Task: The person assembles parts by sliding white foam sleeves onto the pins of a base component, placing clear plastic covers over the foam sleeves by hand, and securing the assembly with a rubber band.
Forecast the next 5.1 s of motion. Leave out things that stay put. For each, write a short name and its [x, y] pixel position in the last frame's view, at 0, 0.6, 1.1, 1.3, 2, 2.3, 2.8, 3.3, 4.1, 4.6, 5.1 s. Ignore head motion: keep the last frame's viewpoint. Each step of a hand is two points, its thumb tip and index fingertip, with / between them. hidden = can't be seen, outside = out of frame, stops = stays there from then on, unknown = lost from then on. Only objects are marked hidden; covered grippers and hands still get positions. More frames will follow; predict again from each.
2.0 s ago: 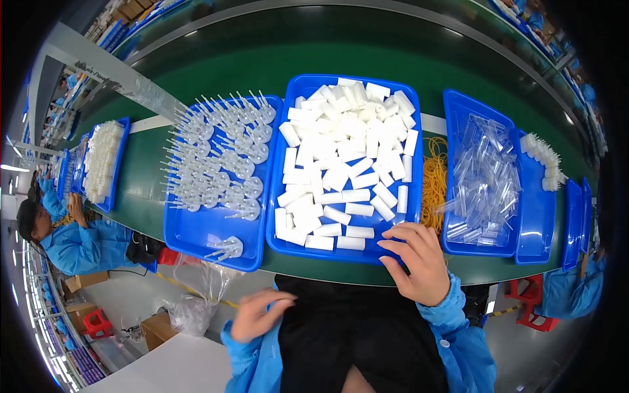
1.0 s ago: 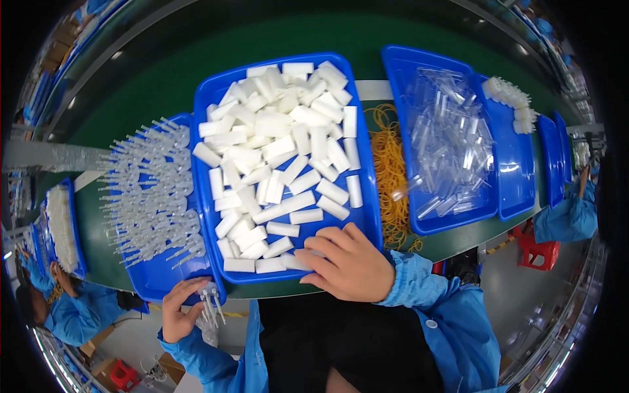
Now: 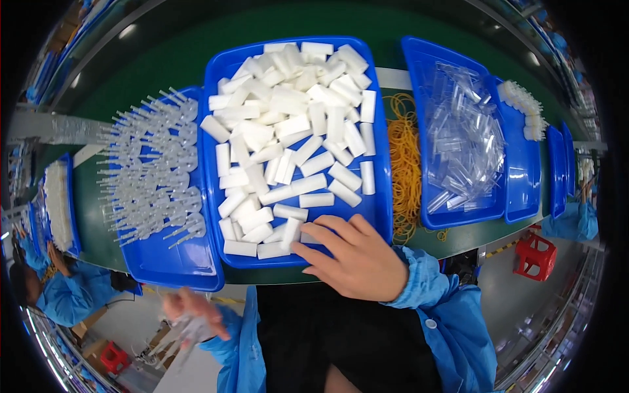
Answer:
white plastic base with pins: [185, 333] [264, 267] [289, 264] [293, 263] [303, 262] [305, 263] [305, 262] [306, 258] [285, 255] [280, 253] [306, 265]
white foam sleeve: [310, 237] [313, 225] [364, 244] [368, 244] [387, 248] [380, 243] [373, 243] [361, 243] [297, 265] [289, 263] [329, 270]
white foam sleeve: hidden hidden [338, 231] [338, 231] [338, 231] [338, 231] [338, 231] [338, 231] [338, 231] [331, 247] [381, 234]
left hand: [185, 345]/[171, 297] [265, 297]/[251, 245] [294, 295]/[267, 251] [300, 293]/[273, 248] [306, 292]/[283, 249] [309, 293]/[285, 251] [308, 287]/[286, 251] [313, 282]/[297, 256] [284, 284]/[265, 242] [280, 281]/[265, 247] [300, 287]/[287, 252]
right hand: [318, 271]/[306, 246] [333, 237]/[322, 215] [382, 240]/[370, 234] [379, 237]/[371, 236] [407, 233]/[380, 231] [382, 247]/[368, 242] [384, 235]/[366, 236] [374, 238]/[374, 227] [362, 252]/[369, 235] [344, 259]/[338, 242] [392, 237]/[395, 221]

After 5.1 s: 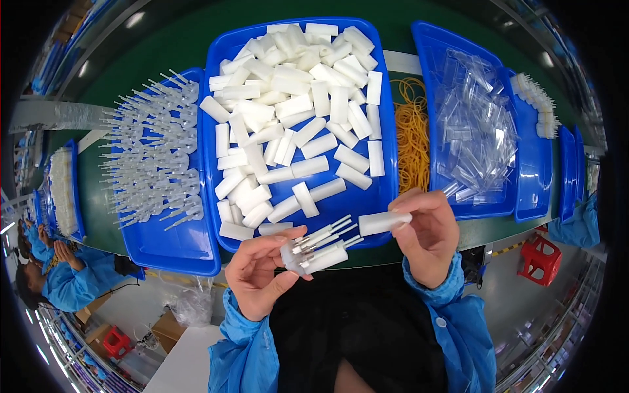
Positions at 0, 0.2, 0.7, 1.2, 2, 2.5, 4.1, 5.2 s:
white plastic base with pins: [300, 252] [301, 253] [301, 252] [304, 254] [305, 253] [241, 246] [292, 248] [299, 256]
white foam sleeve: [324, 258] [325, 260] [326, 257] [330, 260] [330, 264] [263, 261] [312, 241] [315, 241]
white foam sleeve: [383, 222] [382, 229] [379, 231] [364, 238] [336, 256] [258, 253] [311, 258] [319, 257]
white foam sleeve: [327, 189] [327, 189] [327, 189] [327, 189] [327, 189] [327, 189] [371, 246] [355, 235]
left hand: [295, 276]/[282, 237] [296, 276]/[286, 242] [299, 274]/[289, 242] [306, 278]/[296, 249] [308, 275]/[297, 243] [234, 269]/[218, 226] [291, 270]/[285, 243] [308, 284]/[290, 251]
right hand: [396, 227]/[400, 208] [397, 225]/[392, 211] [396, 219]/[385, 213] [378, 234]/[377, 221] [358, 254]/[357, 242] [332, 225]/[342, 209] [390, 245]/[391, 225] [368, 225]/[371, 216]

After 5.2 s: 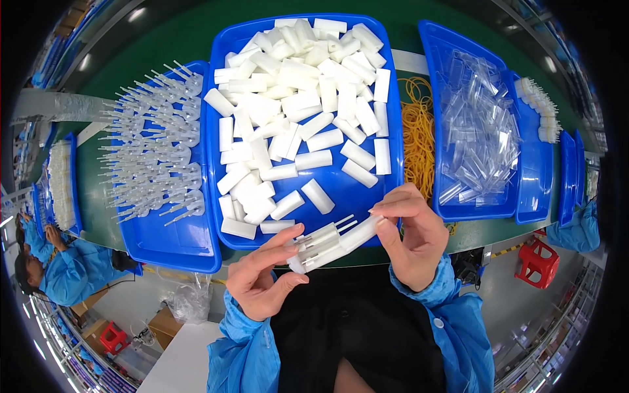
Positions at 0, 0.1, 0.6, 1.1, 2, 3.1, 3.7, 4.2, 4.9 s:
white plastic base with pins: [302, 254] [301, 256] [300, 258] [307, 254] [265, 241] [281, 245] [274, 236] [274, 240] [281, 237]
white foam sleeve: [361, 233] [359, 234] [358, 236] [347, 247] [284, 249] [302, 249] [297, 238] [296, 244] [304, 242]
white foam sleeve: [358, 155] [358, 155] [358, 155] [358, 155] [358, 155] [357, 225] [366, 211] [358, 224] [359, 232]
white foam sleeve: [382, 156] [382, 156] [382, 156] [382, 156] [357, 163] [367, 182] [367, 182] [364, 194] [366, 209]
left hand: [311, 282]/[294, 249] [311, 284]/[292, 251] [313, 284]/[294, 253] [311, 277]/[297, 254] [271, 273]/[252, 224] [274, 264]/[266, 234] [277, 254]/[261, 222] [276, 258]/[262, 226] [282, 254]/[269, 225]
right hand: [373, 224]/[377, 214] [373, 224]/[376, 212] [373, 222]/[369, 215] [372, 234]/[370, 224] [358, 193]/[367, 175] [367, 222]/[353, 196] [376, 210]/[374, 195] [373, 226]/[375, 213] [365, 247]/[365, 225]

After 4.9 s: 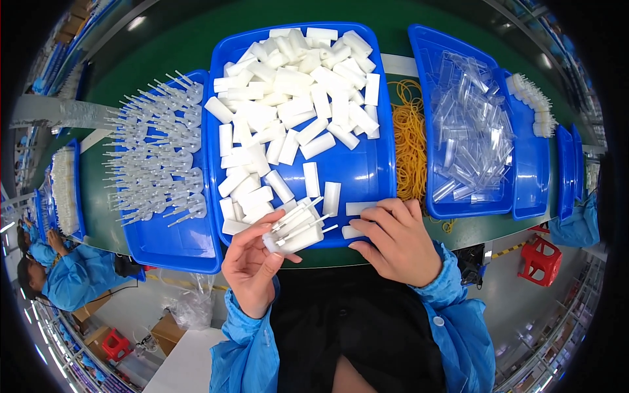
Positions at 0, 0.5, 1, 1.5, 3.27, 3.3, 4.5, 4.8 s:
white plastic base with pins: [279, 236] [289, 242] [297, 244] [298, 246] [274, 244] [275, 245] [296, 247] [293, 248]
white foam sleeve: [301, 240] [308, 246] [318, 252] [320, 251] hidden hidden hidden hidden
white foam sleeve: [354, 231] [377, 238] [368, 226] [354, 234] [291, 253] [293, 254] [320, 252] [318, 253]
white foam sleeve: [361, 208] [357, 178] [357, 178] [357, 178] [360, 184] [360, 185] [364, 224] [353, 232]
left hand: [281, 253]/[268, 224] [291, 261]/[279, 232] [304, 267]/[292, 238] [307, 268]/[292, 237] [268, 266]/[264, 244] [268, 265]/[266, 245] [305, 271]/[289, 242] [305, 271]/[289, 244]
right hand: [361, 246]/[360, 224] [375, 237]/[381, 225] [382, 206]/[374, 208] [373, 218]/[365, 213] [366, 197]/[372, 180] [367, 198]/[374, 181] [376, 221]/[366, 208] [371, 223]/[367, 215]

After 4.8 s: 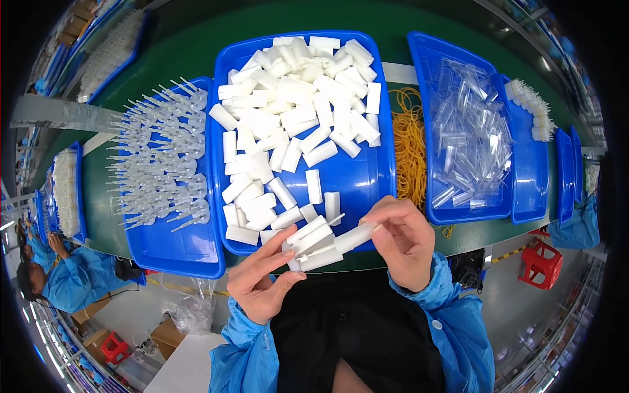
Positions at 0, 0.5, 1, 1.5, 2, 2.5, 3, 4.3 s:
white plastic base with pins: [296, 253] [298, 257] [298, 259] [309, 259] [313, 256] [316, 261] [319, 256] [288, 259]
white foam sleeve: [355, 238] [354, 239] [350, 247] [328, 264] [338, 258] [340, 262] [339, 261] [302, 267]
left hand: [307, 276]/[292, 249] [310, 282]/[295, 253] [311, 282]/[290, 255] [316, 280]/[303, 256] [316, 275]/[308, 251] [311, 272]/[314, 259] [311, 266]/[318, 251] [291, 281]/[266, 238]
right hand: [372, 229]/[368, 220] [370, 231]/[371, 224] [369, 236]/[368, 230] [347, 262]/[352, 251] [360, 259]/[364, 238] [356, 257]/[365, 249] [353, 253]/[365, 248] [475, 332]/[476, 322]

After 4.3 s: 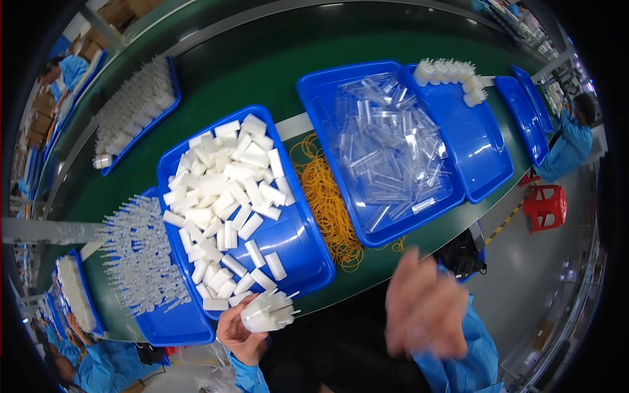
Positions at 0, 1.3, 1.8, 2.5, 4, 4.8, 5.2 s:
white plastic base with pins: [258, 314] [255, 307] [248, 293] [254, 299] [264, 320] [259, 323] [251, 324]
white foam sleeve: [268, 318] [265, 314] [252, 297] [261, 304] [275, 319] [270, 321] [261, 322]
clear plastic cover: hidden hidden [471, 114] [466, 145] [304, 315] [299, 320] [291, 322]
left hand: [265, 331]/[236, 303] [246, 323]/[233, 295] [235, 306]/[228, 278] [248, 314]/[233, 287] [288, 333]/[279, 323] [289, 332]/[278, 326] [282, 331]/[270, 326]
right hand: [415, 347]/[412, 338] [477, 115]/[488, 116] [469, 98]/[482, 99] [479, 137]/[470, 144] [305, 316]/[302, 306] [304, 322]/[298, 315] [297, 325]/[289, 319]

